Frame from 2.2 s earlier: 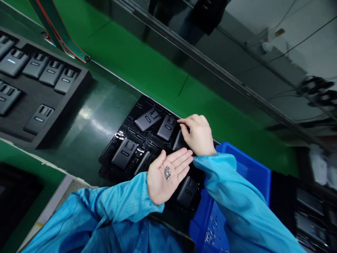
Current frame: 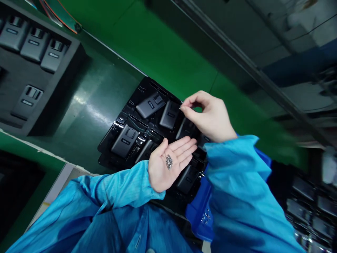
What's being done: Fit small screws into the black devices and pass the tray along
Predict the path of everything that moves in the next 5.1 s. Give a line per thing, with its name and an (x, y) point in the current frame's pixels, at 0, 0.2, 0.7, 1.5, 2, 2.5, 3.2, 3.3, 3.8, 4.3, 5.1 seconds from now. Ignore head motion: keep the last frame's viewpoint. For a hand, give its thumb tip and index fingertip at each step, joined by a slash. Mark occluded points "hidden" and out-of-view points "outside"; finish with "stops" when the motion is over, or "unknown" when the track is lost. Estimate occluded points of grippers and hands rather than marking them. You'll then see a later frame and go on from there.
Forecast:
handful of small silver screws: (169, 162) (169, 162) (169, 163) (168, 163) (169, 162) (166, 163) (161, 161) (161, 160) (157, 157) (157, 156) (156, 153)
left hand: (167, 137)/(190, 137) (166, 138)/(190, 137) (167, 139)/(191, 138) (167, 139)/(191, 137) (165, 135)/(194, 134) (163, 137)/(191, 144) (158, 135)/(185, 141) (158, 134)/(186, 135) (152, 131)/(184, 133) (152, 131)/(181, 132) (150, 128)/(179, 128)
right hand: (184, 108)/(185, 109) (175, 101)/(174, 102) (173, 100)/(172, 102) (177, 108)/(169, 105) (185, 136)/(182, 139) (172, 157)/(168, 157) (175, 153)/(175, 158) (179, 134)/(179, 139) (168, 102)/(168, 103) (168, 107)/(164, 105) (179, 109)/(170, 106)

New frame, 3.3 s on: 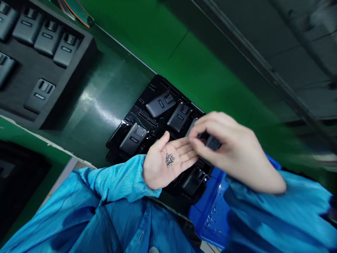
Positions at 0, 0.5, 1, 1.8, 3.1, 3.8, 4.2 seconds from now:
handful of small silver screws: (170, 160) (165, 157) (165, 156) (164, 153) (164, 152) (167, 157) (165, 158)
left hand: (167, 133)/(198, 136) (161, 130)/(194, 134) (161, 130)/(191, 133) (159, 126)/(189, 128) (158, 124)/(190, 126) (160, 131)/(186, 140) (158, 131)/(182, 139)
right hand: (191, 135)/(192, 139) (178, 101)/(178, 102) (179, 106)/(173, 104) (190, 109)/(181, 106) (205, 114)/(195, 116) (168, 147)/(168, 151) (170, 148)/(169, 154)

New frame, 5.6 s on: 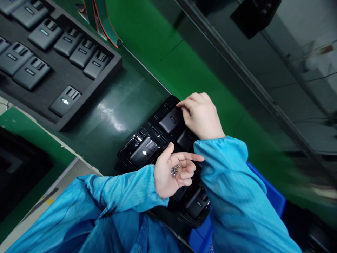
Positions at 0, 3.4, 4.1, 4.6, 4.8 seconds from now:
black plastic tray of devices: (168, 148) (211, 156) (330, 246) outside outside
black rectangular device: (172, 119) (255, 134) outside hidden outside
right hand: (183, 106)/(176, 108) (238, 208)/(237, 203) unknown

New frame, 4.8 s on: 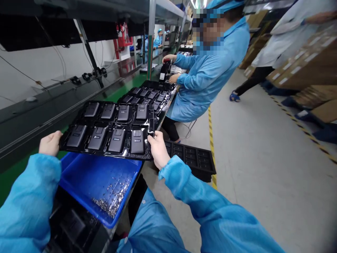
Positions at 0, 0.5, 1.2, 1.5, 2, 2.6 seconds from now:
black plastic tray of devices: (111, 126) (124, 121) (122, 125) (127, 124) stops
black rectangular device: (92, 110) (114, 106) (114, 108) (118, 107) stops
left hand: (61, 133)/(63, 137) (87, 117)/(86, 120) (83, 115)/(87, 121) (75, 119)/(87, 123) (78, 119)/(88, 124) (83, 117)/(84, 124)
right hand: (148, 136)/(150, 133) (149, 132)/(153, 131) (152, 127)/(156, 133) (161, 114)/(157, 113) stops

